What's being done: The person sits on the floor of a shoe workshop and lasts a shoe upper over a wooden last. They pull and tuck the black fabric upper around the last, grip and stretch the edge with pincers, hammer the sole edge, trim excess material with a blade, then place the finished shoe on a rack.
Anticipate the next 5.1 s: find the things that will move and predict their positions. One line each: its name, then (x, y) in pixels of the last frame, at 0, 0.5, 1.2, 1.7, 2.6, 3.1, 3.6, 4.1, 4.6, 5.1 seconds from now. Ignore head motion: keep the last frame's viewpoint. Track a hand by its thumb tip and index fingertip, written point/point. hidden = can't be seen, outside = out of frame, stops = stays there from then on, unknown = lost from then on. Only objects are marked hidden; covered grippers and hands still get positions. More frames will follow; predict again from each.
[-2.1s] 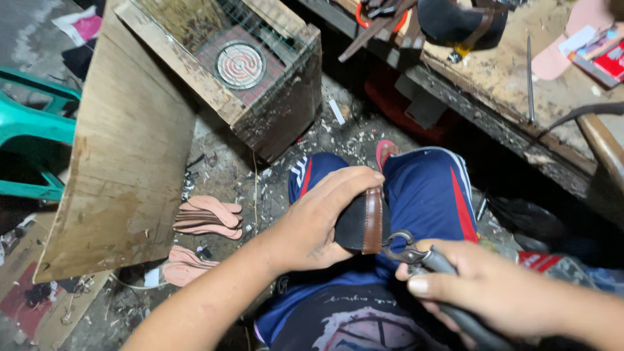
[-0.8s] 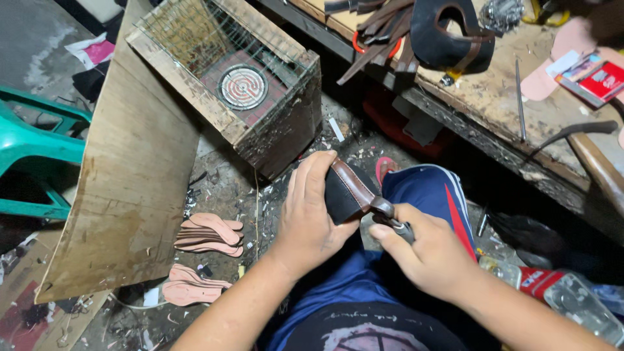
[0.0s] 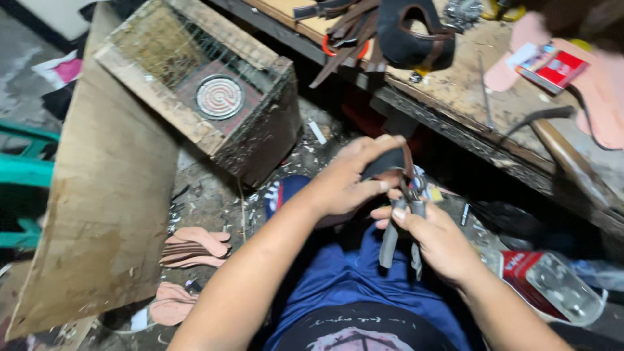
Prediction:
black shoe upper on wooden last: (382, 171) (392, 204) (390, 205) (378, 237) (351, 232) (334, 231) (331, 231) (334, 216) (370, 238) (359, 197)
metal pincers with gray handles: (408, 216) (421, 253) (426, 285) (429, 303) (429, 303) hidden hidden hidden hidden (435, 292)
left hand: (393, 185)/(401, 139) (407, 208)/(422, 184) (395, 215)/(401, 175) (401, 224)/(400, 181) (354, 239)/(358, 203) (317, 211)/(334, 192) (307, 190)/(316, 195) (303, 183)/(309, 191) (357, 253)/(360, 201) (354, 201)/(343, 187)
right hand: (400, 211)/(386, 196) (419, 245)/(402, 235) (415, 301)/(417, 260) (413, 229)/(421, 232) (383, 223)/(377, 186) (363, 193)/(345, 179) (360, 191)/(352, 193) (370, 201)/(353, 194) (380, 200)/(364, 192) (418, 306)/(433, 285)

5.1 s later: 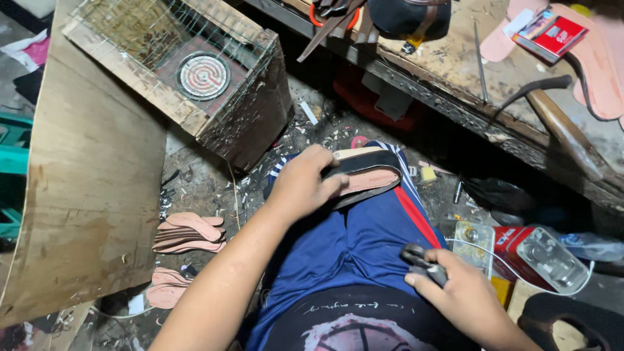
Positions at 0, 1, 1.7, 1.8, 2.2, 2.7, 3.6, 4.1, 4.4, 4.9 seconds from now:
black shoe upper on wooden last: (351, 175) (361, 177) (362, 172) (363, 172) (375, 171) (370, 147) (347, 170) (343, 166) (349, 173) (353, 168)
metal pincers with gray handles: (427, 267) (392, 203) (381, 198) (382, 202) (386, 214) (460, 205) (347, 210) (330, 205) (338, 216) (351, 207)
left hand: (346, 180)/(335, 166) (355, 198)/(358, 167) (370, 179)/(360, 157) (368, 177)/(359, 159) (365, 181)/(350, 172) (349, 118)/(335, 73) (315, 204)/(325, 178) (300, 196)/(308, 167) (306, 208)/(316, 174) (328, 189)/(336, 159)
right hand: (411, 281)/(426, 260) (389, 220)/(401, 211) (387, 217)/(396, 206) (393, 217)/(394, 204) (390, 231)/(384, 203) (436, 222)/(441, 193) (347, 224)/(350, 203) (335, 219)/(339, 203) (346, 240)/(355, 223) (362, 222)/(368, 208)

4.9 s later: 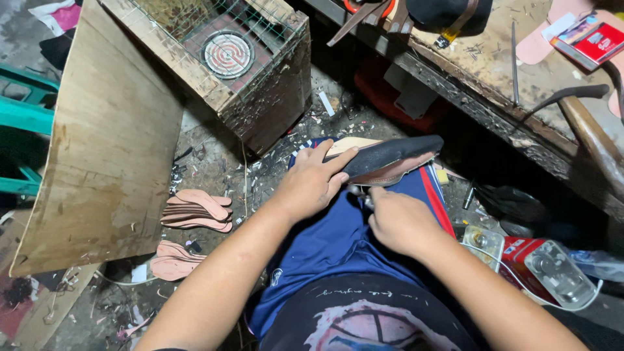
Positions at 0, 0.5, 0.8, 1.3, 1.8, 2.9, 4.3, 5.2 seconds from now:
black shoe upper on wooden last: (372, 161) (365, 164) (369, 165) (361, 171) (352, 169) (370, 165) (372, 172) (369, 177)
metal pincers with gray handles: (367, 200) (412, 199) (389, 205) (406, 168) (392, 163) (405, 184) (412, 189) (410, 197)
left hand: (344, 180)/(356, 150) (332, 189)/(345, 154) (351, 186)/(355, 153) (381, 164)/(377, 156) (375, 174)/(380, 150) (377, 186)/(381, 162) (386, 177)/(390, 152) (395, 182)/(387, 156)
right hand: (374, 217)/(381, 203) (405, 199)/(389, 197) (385, 206)/(370, 199) (398, 173)/(402, 152) (391, 168)/(394, 148) (398, 201)/(400, 182) (421, 203)/(422, 188) (413, 214)/(420, 206)

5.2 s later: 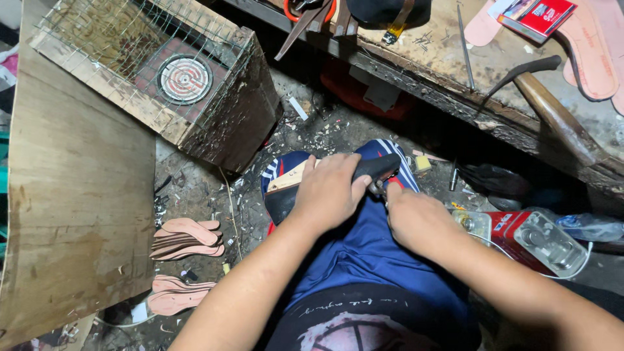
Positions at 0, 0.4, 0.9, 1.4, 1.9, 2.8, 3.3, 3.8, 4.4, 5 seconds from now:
black shoe upper on wooden last: (341, 179) (340, 179) (352, 175) (349, 175) (349, 176) (344, 178) (343, 172) (341, 172) (349, 169) (351, 167)
metal pincers with gray handles: (384, 193) (385, 192) (406, 252) (406, 252) (406, 252) (406, 252) (396, 232) (355, 199) (366, 192) (372, 190)
hammer with wooden handle: (544, 105) (544, 105) (544, 105) (539, 104) (420, 176) (553, 95) stops
left hand: (367, 181)/(356, 155) (371, 176)/(356, 158) (364, 196)/(354, 146) (336, 192)/(339, 148) (339, 189)/(346, 149) (322, 202)/(307, 168) (319, 197)/(313, 167) (327, 203)/(327, 169) (342, 190)/(336, 155) (352, 185)/(337, 152)
right hand: (393, 208)/(398, 198) (395, 204)/(402, 194) (420, 221)/(433, 187) (515, 130)/(539, 123) (411, 198)/(424, 196) (545, 111)/(573, 87) (377, 240)/(387, 217) (361, 211)/(374, 199) (377, 203)/(385, 195) (383, 201)/(393, 194)

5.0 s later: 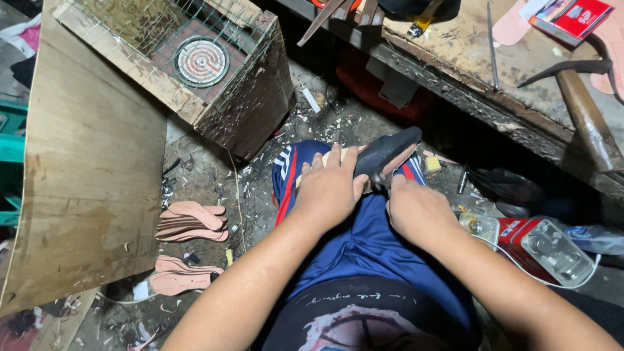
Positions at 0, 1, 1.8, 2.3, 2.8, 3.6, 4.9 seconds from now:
black shoe upper on wooden last: (365, 162) (370, 166) (357, 170) (359, 169) (373, 171) (325, 173) (335, 167)
metal pincers with gray handles: (384, 186) (413, 241) (413, 241) (413, 241) (413, 241) (398, 234) (345, 207)
hammer with wooden handle: (582, 105) (579, 100) (402, 185) (471, 165) (561, 110) (570, 102) (570, 102)
left hand: (364, 180)/(352, 146) (362, 191)/(350, 143) (322, 181)/(324, 161) (322, 180)/(323, 159) (355, 197)/(357, 148) (296, 183)/(267, 157) (313, 206)/(325, 158)
right hand: (393, 198)/(404, 193) (531, 134)/(582, 116) (399, 204)/(418, 184) (435, 189)/(442, 179) (536, 134)/(572, 124) (388, 256)/(395, 212) (348, 226)/(349, 186)

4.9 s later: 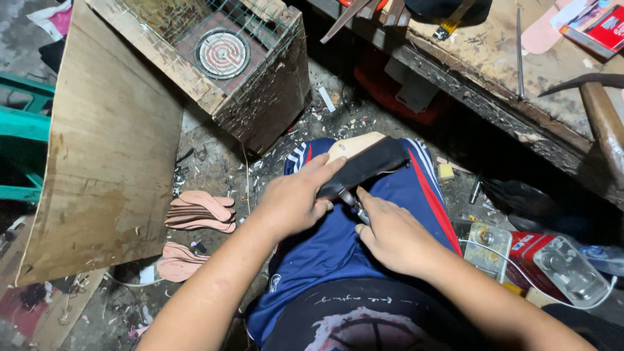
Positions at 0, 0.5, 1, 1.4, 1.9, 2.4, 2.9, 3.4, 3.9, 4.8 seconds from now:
black shoe upper on wooden last: (351, 168) (350, 165) (353, 164) (357, 167) (355, 168) (357, 168) (357, 163) (359, 162) (363, 160) (359, 184)
metal pincers with gray handles: (359, 209) (354, 200) (351, 205) (365, 211) (351, 207) (358, 205) (358, 193) (368, 190) (406, 260) (415, 261)
hammer with wooden handle: (603, 117) (603, 117) (603, 117) (603, 117) (603, 117) (603, 117) (603, 117) (603, 117) (603, 117) (466, 188)
left hand: (326, 205)/(342, 158) (330, 205)/(343, 158) (333, 189)/(336, 160) (339, 205)/(342, 173) (335, 193)/(339, 164) (341, 193)/(342, 164) (350, 176)/(339, 152) (359, 171)/(343, 147) (365, 172)/(344, 157) (337, 201)/(337, 181)
right hand: (359, 228)/(364, 187) (354, 213)/(355, 191) (361, 227)/(364, 201) (364, 226)/(370, 211) (363, 232)/(370, 214) (367, 226)/(374, 213) (366, 214)/(373, 202) (373, 208)/(382, 197) (400, 271)/(396, 232) (456, 211)/(457, 206)

